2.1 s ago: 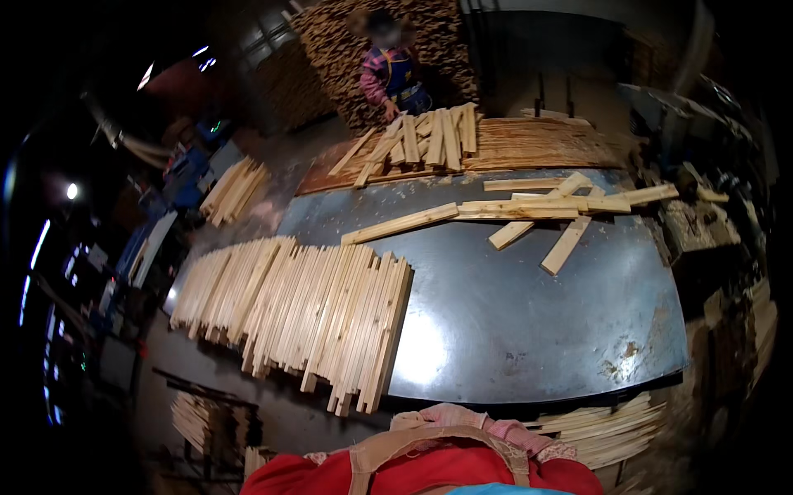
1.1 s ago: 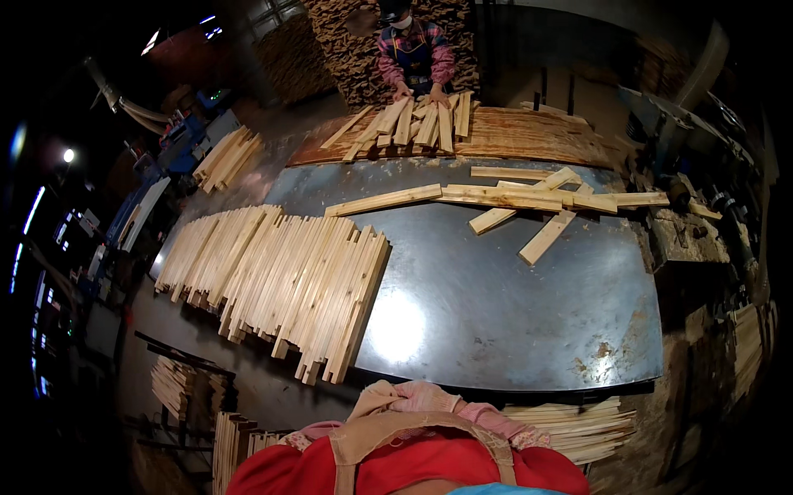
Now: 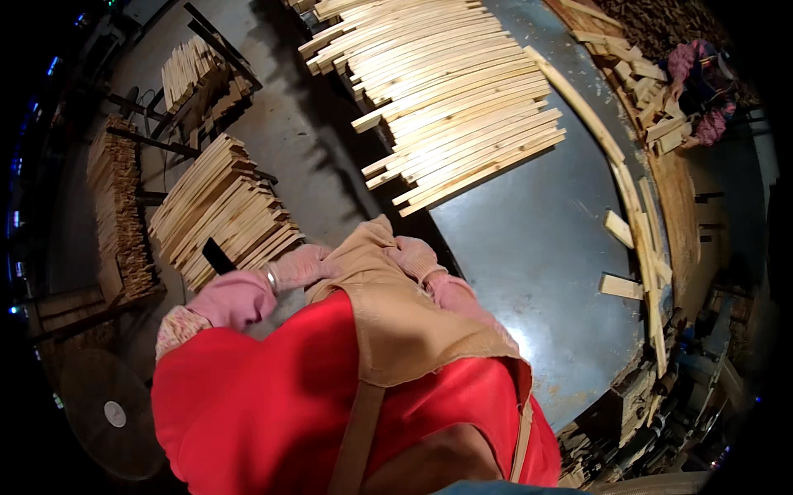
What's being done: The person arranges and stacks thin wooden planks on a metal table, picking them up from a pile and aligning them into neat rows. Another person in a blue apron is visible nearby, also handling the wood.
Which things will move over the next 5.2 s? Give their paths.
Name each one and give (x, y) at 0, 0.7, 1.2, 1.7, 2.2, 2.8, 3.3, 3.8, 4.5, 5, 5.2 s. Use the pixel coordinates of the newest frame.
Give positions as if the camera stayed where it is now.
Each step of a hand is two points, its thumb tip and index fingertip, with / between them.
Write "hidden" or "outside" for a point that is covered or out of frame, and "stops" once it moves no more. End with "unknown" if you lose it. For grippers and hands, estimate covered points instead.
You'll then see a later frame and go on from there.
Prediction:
bundle of thin wooden planks: (465, 148) (477, 151) (493, 168) (556, 123) (525, 150) (492, 145) (481, 145) (487, 146) (540, 165) stops
left hand: (340, 266)/(338, 271) (378, 169)/(375, 171) (478, 129)/(466, 113) (541, 77)/(539, 65) (500, 92)/(515, 69) (412, 133)/(421, 119) (421, 134)/(417, 123) (424, 136)/(417, 124) (415, 37)/(437, 21) (381, 1)/outside (350, 44)/(340, 16)
right hand: (385, 249)/(391, 244) (509, 218)/(511, 224) (539, 173)/(541, 188) (601, 138)/(614, 134) (568, 169)/(591, 167) (510, 197)/(512, 203) (523, 214)/(522, 210) (504, 186)/(510, 187) (491, 51)/(505, 37) (460, 83)/(466, 93) (474, 93)/(479, 105)

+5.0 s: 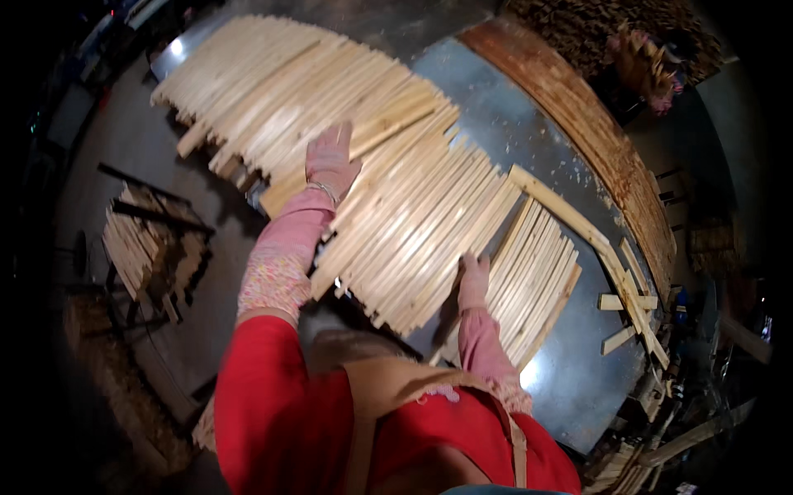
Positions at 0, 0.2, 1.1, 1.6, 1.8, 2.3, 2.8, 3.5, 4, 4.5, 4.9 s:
bundle of thin wooden planks: (527, 285) (527, 285) (527, 285) (527, 285) (527, 285) (527, 285) (527, 285) (527, 285) (527, 285) (530, 301) (533, 295)
bundle of thin wooden planks: (421, 241) (437, 246) (448, 249) (442, 250) (437, 249) (446, 244) (451, 230) (501, 208) (435, 224) (426, 216) (426, 216)
short wooden plank: hidden hidden hidden hidden hidden hidden hidden hidden hidden (463, 269) (483, 262)
left hand: (358, 158)/(345, 121) (346, 244)/(324, 213) (338, 258)/(323, 252) (323, 239)/(313, 235) (313, 232)/(305, 229) (397, 237)/(379, 220) (429, 207)/(414, 188) (456, 188)/(465, 156) (361, 226)/(371, 206) (328, 230)/(345, 207) (460, 304)/(458, 298)
right hand: (469, 253)/(472, 252) (481, 252)/(481, 251) (510, 253)/(502, 251) (507, 251)/(503, 249) (505, 251)/(502, 249) (501, 251)/(502, 250) (493, 240)/(501, 234) (524, 249)/(540, 237) (458, 286)/(479, 264) (557, 318)/(556, 323) (562, 307)/(559, 308)

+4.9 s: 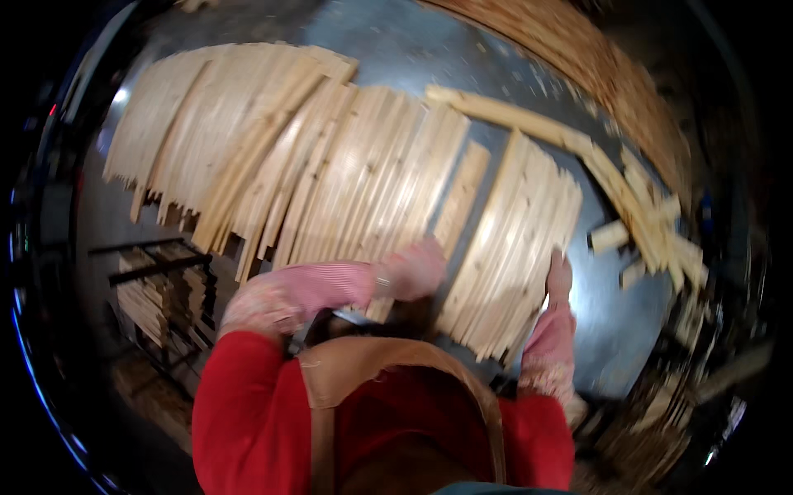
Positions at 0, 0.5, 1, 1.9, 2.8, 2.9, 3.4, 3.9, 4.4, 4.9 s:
bundle of thin wooden planks: (511, 247) (506, 239) (484, 211) (484, 211) (464, 203) (463, 202) (447, 197) (447, 197) (466, 218) (444, 216)
short wooden plank: (452, 217) (361, 182) (273, 152) (193, 152) hidden hidden hidden hidden hidden hidden
left hand: (421, 279)/(419, 271) (403, 257)/(401, 234) (233, 182)/(226, 148) (180, 142)/(167, 126) (142, 291)/(138, 307) (144, 286)/(141, 301) (137, 268)/(128, 274) (204, 263)/(187, 253) (238, 257)/(227, 247) (235, 250)/(223, 244)
right hand: (556, 249)/(556, 249) (545, 243)/(547, 234) (530, 233)/(535, 228) (471, 195)/(473, 201) (406, 178)/(420, 190) (408, 177)/(424, 189) (358, 189)/(388, 192) (434, 191)/(457, 179) (510, 231)/(513, 219) (504, 226)/(506, 214)

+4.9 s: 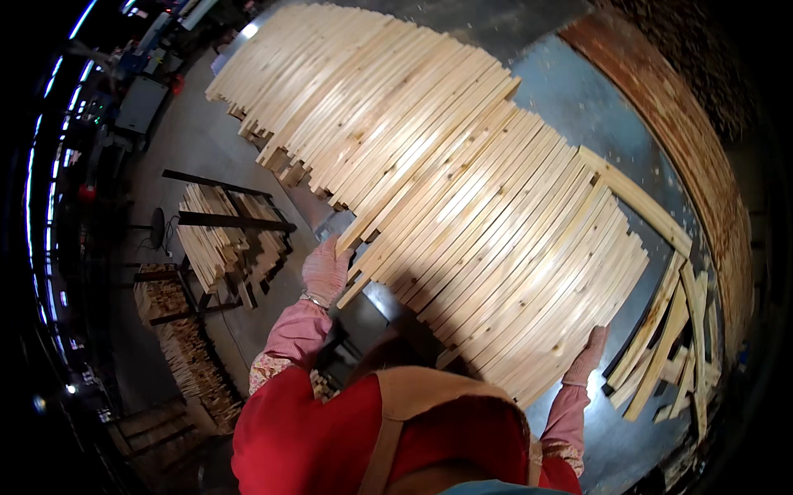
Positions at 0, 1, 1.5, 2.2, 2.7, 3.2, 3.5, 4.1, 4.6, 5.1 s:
bundle of thin wooden planks: (558, 297) (487, 230) stops
long pale wooden plank: (638, 198) (631, 157) (636, 159) (609, 267) (541, 264) (523, 268) (523, 268) hidden hidden hidden
long pale wooden plank: hidden (695, 274) (694, 276) (591, 291) (540, 271) (529, 276) (529, 276) hidden hidden hidden
plank with dark streak: hidden (600, 245) (622, 306) (622, 306) (617, 292) (557, 296) (542, 283) (545, 287) (505, 272) (390, 229)
yellowish wooden plank: hidden (657, 269) (657, 269) (657, 269) (657, 269) (656, 256) (617, 262) (634, 266) hidden hidden
tan wooden plank: hidden (665, 314) (665, 314) (665, 314) (665, 314) (665, 314) (665, 314) (626, 288) (554, 267) (547, 280)
left hand: (346, 250)/(333, 237) (569, 155)/(569, 127) (575, 137)/(580, 114) (571, 324)/(572, 296) (482, 328)/(490, 299) (535, 331)/(535, 321) (514, 316)/(514, 299) (508, 328)/(510, 299) (471, 321)/(494, 288) (398, 264)/(398, 268)
right hand: (603, 327)/(605, 313) (579, 245)/(592, 236) (667, 305)/(678, 288) (575, 310)/(580, 297) (594, 352)/(613, 338) (635, 289)/(653, 286) (609, 312)/(630, 290) (617, 322)/(639, 311) (507, 290)/(519, 280) (519, 289)/(518, 279)

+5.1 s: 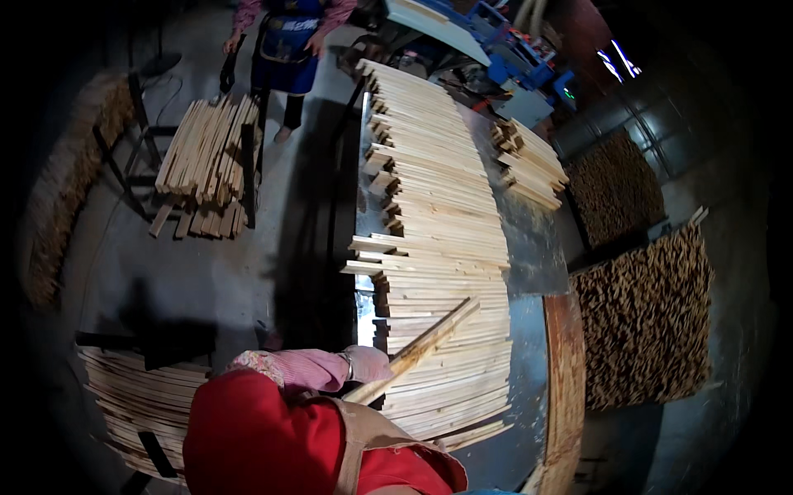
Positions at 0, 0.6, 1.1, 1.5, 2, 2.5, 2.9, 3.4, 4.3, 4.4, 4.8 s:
plank with dark streak: (413, 353) (425, 335) (425, 335) (425, 335) (425, 335) (427, 347) (423, 347) (411, 356) (416, 354) (415, 351) (436, 362)
yellowish wooden plank: hidden (471, 386) (469, 384) (488, 369) (477, 381) (466, 385) (464, 385) (469, 376) (475, 384) stops
left hand: (392, 375)/(376, 373) (344, 290)/(345, 292) (382, 171)/(411, 197) (403, 152)/(462, 192) (445, 321)/(469, 342) (401, 381)/(425, 359) (400, 387)/(422, 366) (396, 389)/(417, 370) (400, 383)/(421, 361) (405, 383)/(422, 357) (415, 375)/(433, 364)
right hand: (439, 432)/(432, 426) (421, 385)/(442, 395) (422, 398)/(451, 415) (419, 404)/(450, 421) (421, 404)/(450, 423) (416, 407)/(446, 425) (408, 410)/(418, 430) (414, 405)/(441, 422) (420, 402)/(451, 420) (421, 400)/(452, 417) (421, 398)/(455, 415)

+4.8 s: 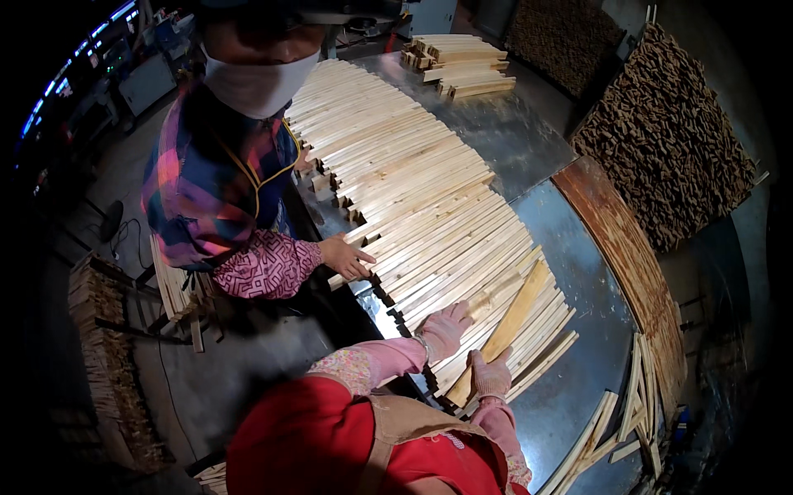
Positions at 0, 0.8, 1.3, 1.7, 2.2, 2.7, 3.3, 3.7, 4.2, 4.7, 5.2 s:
plank with dark streak: (468, 316) (462, 304) (460, 299) (468, 279) stops
yellowish wooden plank: (506, 332) (513, 327) (515, 302) (515, 302) (515, 302) (515, 302) (515, 302) (515, 302) (515, 302) (515, 302) hidden
left hand: (457, 336)/(470, 315) (474, 321)/(479, 293) (478, 318)/(481, 292) (508, 269)/(503, 255) (485, 249)/(485, 249) (441, 264)/(441, 263) (439, 272)/(439, 276) (365, 169)/(366, 173) (348, 188)/(351, 191) (375, 210)/(377, 216) (385, 267)/(388, 270)
right hand: (474, 354)/(517, 350) (487, 358)/(512, 355) (531, 369)/(519, 369) (537, 286)/(553, 275) (490, 259)/(499, 243) (444, 271)/(446, 258) (473, 273)/(474, 266) (446, 169)/(444, 164) (412, 181)/(411, 183) (419, 209)/(416, 212) (430, 250)/(422, 251)

